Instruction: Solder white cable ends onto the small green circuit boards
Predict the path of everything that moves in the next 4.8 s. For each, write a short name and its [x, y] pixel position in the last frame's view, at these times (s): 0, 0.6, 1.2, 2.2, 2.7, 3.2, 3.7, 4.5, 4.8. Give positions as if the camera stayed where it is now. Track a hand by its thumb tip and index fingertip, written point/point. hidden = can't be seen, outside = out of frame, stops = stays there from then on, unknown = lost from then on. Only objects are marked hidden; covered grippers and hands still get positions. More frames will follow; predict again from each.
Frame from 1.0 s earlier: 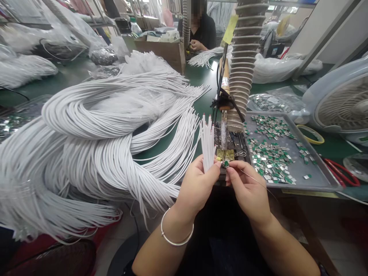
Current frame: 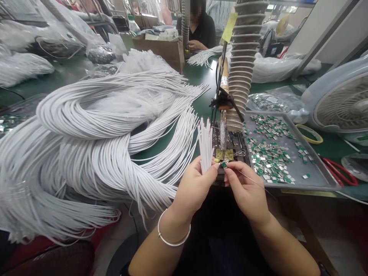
bunch of white cables: [206, 149] [212, 155] [212, 148] [215, 144] [214, 157] [206, 184] [199, 166] [207, 170] [206, 170]
thin solder wire: [248, 177] [248, 187] [249, 182] [248, 181] [256, 190] [293, 176] [284, 169] [276, 181] [263, 183]
small green circuit board: [224, 165] [224, 168] [222, 161] [223, 157] [223, 169] [237, 194] hidden hidden hidden
small green circuit board: hidden hidden hidden hidden hidden hidden hidden [247, 168] [235, 172]
left hand: [218, 164]/[216, 165] [222, 173]/[222, 178] [221, 166]/[221, 167] [221, 162]/[220, 162] [221, 174]/[222, 176] [216, 188]/[222, 188] [214, 176]/[214, 174] [218, 178]/[216, 178] [219, 175]/[221, 181]
right hand: [227, 170]/[225, 168] [234, 174]/[226, 164] [235, 173]/[227, 169] [232, 169]/[225, 165] [241, 180]/[232, 171] [270, 162]/[264, 159] [264, 160]/[259, 159] [250, 172]/[248, 169] [240, 175]/[237, 174]

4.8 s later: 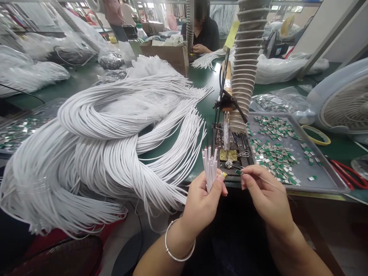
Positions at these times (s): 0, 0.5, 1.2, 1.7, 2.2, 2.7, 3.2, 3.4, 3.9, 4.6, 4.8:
bunch of white cables: [210, 169] [217, 168] [216, 164] [215, 157] [214, 152] [215, 150] [214, 151] [215, 152] [215, 162] [213, 158] [214, 154]
thin solder wire: [267, 183] [263, 186] [261, 190] [258, 190] [253, 184] [253, 183] [253, 184] [252, 184] [252, 188] [257, 181] [256, 181]
small green circuit board: [239, 172] [231, 173] [230, 173] [229, 166] [230, 162] [230, 160] [230, 162] [230, 163] [229, 174] [226, 167] [226, 163]
left hand: [223, 174]/[225, 181] [226, 176]/[229, 178] [225, 175]/[227, 176] [226, 169]/[226, 170] [226, 165]/[225, 165] [227, 163]/[226, 163] [228, 165]/[226, 164] [228, 166]/[226, 166] [227, 174]/[225, 180] [225, 171]/[224, 176] [226, 167]/[225, 169]
right hand: [244, 175]/[241, 174] [238, 176]/[234, 177] [245, 179]/[236, 167] [243, 179]/[237, 174] [240, 173]/[232, 168] [238, 171]/[232, 166] [238, 171]/[231, 167] [240, 173]/[233, 167] [234, 176]/[230, 176] [245, 175]/[239, 165] [242, 173]/[234, 169]

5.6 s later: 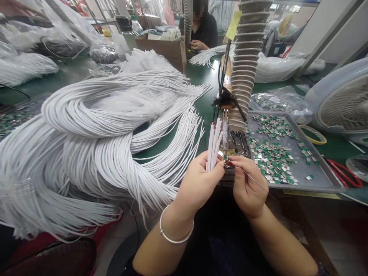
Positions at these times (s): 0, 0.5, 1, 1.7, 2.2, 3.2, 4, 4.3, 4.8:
bunch of white cables: [213, 148] [212, 151] [203, 175] [230, 179] [232, 179] [197, 178] [204, 190] [204, 173] [207, 168]
thin solder wire: [253, 179] [252, 182] [279, 197] [292, 171] [294, 172] [294, 177] [293, 180] [281, 187] [255, 182]
small green circuit board: [224, 158] [222, 161] [252, 198] hidden hidden hidden hidden hidden hidden
small green circuit board: hidden hidden hidden hidden hidden hidden [268, 173] [254, 177] [230, 169]
left hand: [223, 162]/[224, 164] [222, 165]/[222, 166] [217, 179]/[222, 180] [230, 199]/[226, 193] [233, 200]/[233, 194] [214, 190]/[213, 191] [222, 191]/[227, 198] [223, 174]/[221, 181] [222, 170]/[222, 172]
right hand: [236, 168]/[230, 164] [235, 171]/[227, 167] [266, 183]/[259, 174] [271, 159]/[267, 160] [275, 159]/[270, 159] [275, 162]/[270, 160] [271, 169]/[270, 169] [258, 176]/[256, 175] [235, 171]/[232, 172]

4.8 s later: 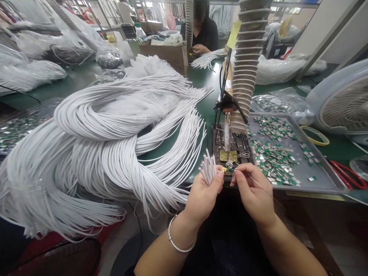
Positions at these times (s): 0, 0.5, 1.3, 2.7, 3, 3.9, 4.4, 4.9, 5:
bunch of white cables: [209, 169] [216, 172] [217, 175] [216, 175] [215, 173] [213, 164] [214, 160] [216, 157] [216, 157]
thin solder wire: [257, 183] [255, 183] [257, 187] [255, 187] [255, 187] [255, 194] [254, 191] [252, 186] [252, 186]
small green circuit board: [232, 170] [231, 172] [231, 175] [231, 175] [230, 174] [228, 168] [230, 164] stops
left hand: [224, 171]/[225, 173] [230, 174]/[226, 174] [233, 179]/[228, 179] [232, 179]/[227, 179] [229, 177]/[227, 175] [225, 170]/[224, 168] [227, 167]/[225, 165] [230, 164]/[226, 162] [231, 164]/[226, 163]
right hand: [237, 172]/[234, 173] [237, 174]/[235, 176] [237, 177]/[235, 178] [236, 175]/[235, 179] [238, 177]/[233, 177] [239, 181]/[232, 177] [238, 176]/[232, 171] [239, 172]/[232, 167] [239, 172]/[232, 167]

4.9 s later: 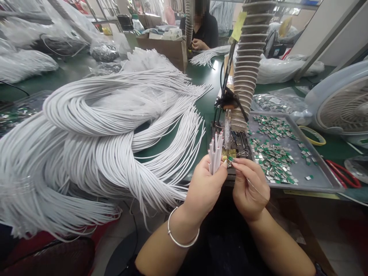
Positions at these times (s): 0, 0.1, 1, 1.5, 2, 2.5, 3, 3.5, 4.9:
bunch of white cables: [215, 155] [215, 155] [215, 155] [215, 157] [210, 168] [211, 168] [212, 160] [215, 153] [224, 192]
thin solder wire: [251, 185] [251, 185] [251, 186] [253, 188] [250, 186] [245, 190] [251, 183] [248, 181] [275, 201]
small green circuit board: [230, 159] [230, 160] [230, 159] [230, 162] [228, 174] [227, 171] [224, 163] [225, 156] [245, 201]
left hand: [230, 162]/[225, 160] [231, 162]/[225, 161] [230, 163]/[225, 160] [227, 164]/[225, 162] [223, 172]/[222, 172] [224, 175]/[222, 178] [222, 168]/[222, 167] [225, 163]/[224, 162] [229, 189]/[239, 193]
right hand: [238, 171]/[232, 166] [238, 170]/[231, 165] [237, 171]/[230, 164] [238, 172]/[232, 167] [232, 178]/[228, 176] [234, 176]/[225, 168] [237, 173]/[235, 167] [235, 170]/[230, 167] [257, 191]/[252, 187]

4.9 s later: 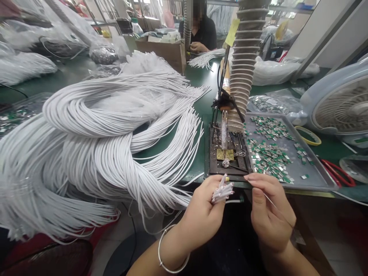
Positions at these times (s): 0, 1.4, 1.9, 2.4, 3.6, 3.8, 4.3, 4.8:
bunch of white cables: [221, 192] [208, 182] [202, 178] [208, 175] [211, 174] [210, 173] [209, 165] [210, 160]
thin solder wire: [270, 200] [276, 211] [289, 187] [283, 179] [254, 186] [254, 187] [250, 189] [248, 186]
small green circuit board: hidden hidden hidden hidden [228, 171] [227, 172] [226, 166] [227, 162]
left hand: [226, 189]/[236, 192] [221, 182]/[223, 189] [217, 176]/[220, 183] [222, 174]/[219, 177] [225, 174]/[223, 172] [225, 173]/[222, 172] [225, 168]/[220, 167] [225, 164]/[221, 163]
right hand: [253, 190]/[248, 186] [257, 203]/[245, 196] [257, 162]/[253, 165] [263, 161]/[256, 158] [232, 173]/[231, 175] [232, 175]/[230, 175] [239, 183]/[235, 174] [238, 178]/[231, 172]

